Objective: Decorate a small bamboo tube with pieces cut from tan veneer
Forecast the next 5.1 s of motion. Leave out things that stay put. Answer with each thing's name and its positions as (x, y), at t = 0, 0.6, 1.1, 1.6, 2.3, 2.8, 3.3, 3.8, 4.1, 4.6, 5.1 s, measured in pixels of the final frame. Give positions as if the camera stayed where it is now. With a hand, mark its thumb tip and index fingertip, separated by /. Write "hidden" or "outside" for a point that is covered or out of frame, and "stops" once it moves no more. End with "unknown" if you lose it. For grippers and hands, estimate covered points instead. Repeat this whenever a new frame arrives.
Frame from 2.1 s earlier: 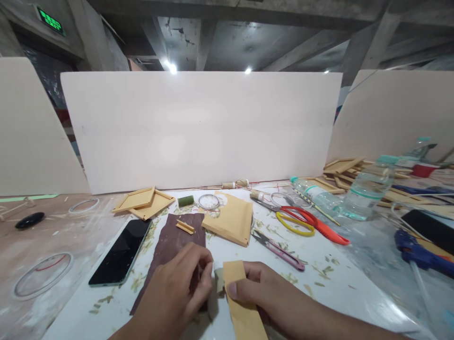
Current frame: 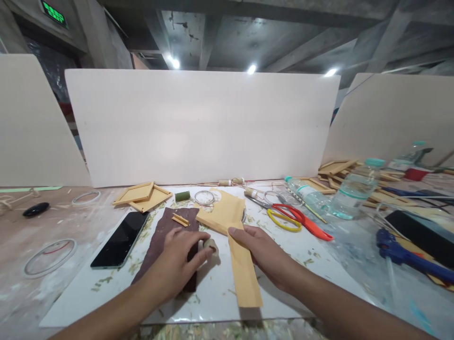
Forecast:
tan veneer strip: (243, 266) (221, 283) (198, 247) (210, 275) (226, 293) (233, 298) (223, 294) (221, 284) (221, 283) (221, 286) (223, 281)
small bamboo tube: (210, 247) (211, 234) stops
left hand: (212, 247)/(214, 239) (217, 249)/(216, 239) (196, 228)/(192, 217) (207, 255)/(205, 227) (212, 272)/(217, 278) (222, 310)/(236, 295) (220, 307)/(231, 291) (218, 298)/(225, 268) (225, 303)/(225, 266) (221, 310)/(222, 272) (216, 281)/(221, 271)
right hand: (226, 228)/(226, 240) (217, 250)/(219, 263) (231, 278)/(214, 259) unknown

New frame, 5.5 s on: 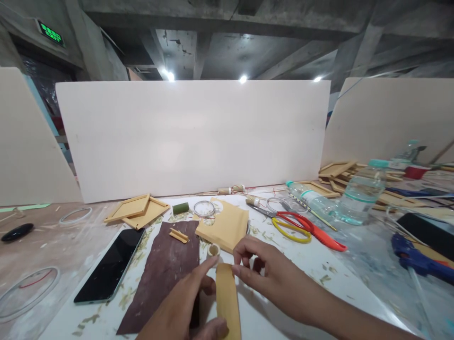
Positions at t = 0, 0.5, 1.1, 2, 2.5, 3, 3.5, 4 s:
tan veneer strip: (227, 302) (227, 301) (230, 313) (228, 296) (229, 315) (218, 272) (231, 319) (247, 323)
left hand: (216, 318)/(213, 256) (226, 303)/(227, 287) (228, 317)/(230, 286) (215, 301)/(221, 270) (211, 290)/(219, 274) (193, 269)/(198, 273) (219, 326)/(242, 339) (228, 339)/(246, 339)
right hand: (233, 264)/(238, 268) (230, 313)/(227, 303) (237, 295)/(231, 296) (234, 283)/(226, 284) (223, 282)/(228, 303) (245, 264)/(234, 265) (240, 327)/(251, 311) (245, 271)/(247, 268)

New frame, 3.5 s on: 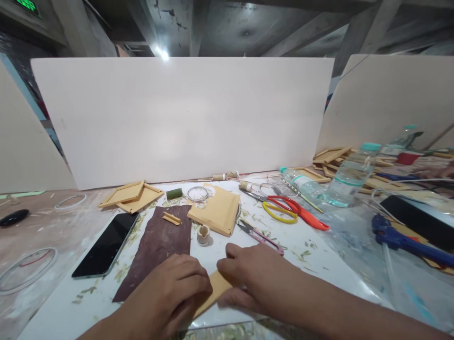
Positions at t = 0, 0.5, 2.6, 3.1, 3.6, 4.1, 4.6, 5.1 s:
tan veneer strip: (214, 289) (228, 291) hidden hidden (227, 283) (224, 280) stops
square veneer-covered frame: (216, 210) (216, 210) (268, 197) (262, 170) (242, 184) stops
left hand: (202, 294)/(222, 304) (210, 305)/(226, 304) unknown
right hand: (222, 295)/(233, 282) (230, 249)/(233, 247) (270, 204)/(269, 195) (263, 183)/(263, 175) (280, 186)/(281, 180) (292, 192)/(292, 187) (292, 195)/(293, 189) (286, 184)/(288, 178)

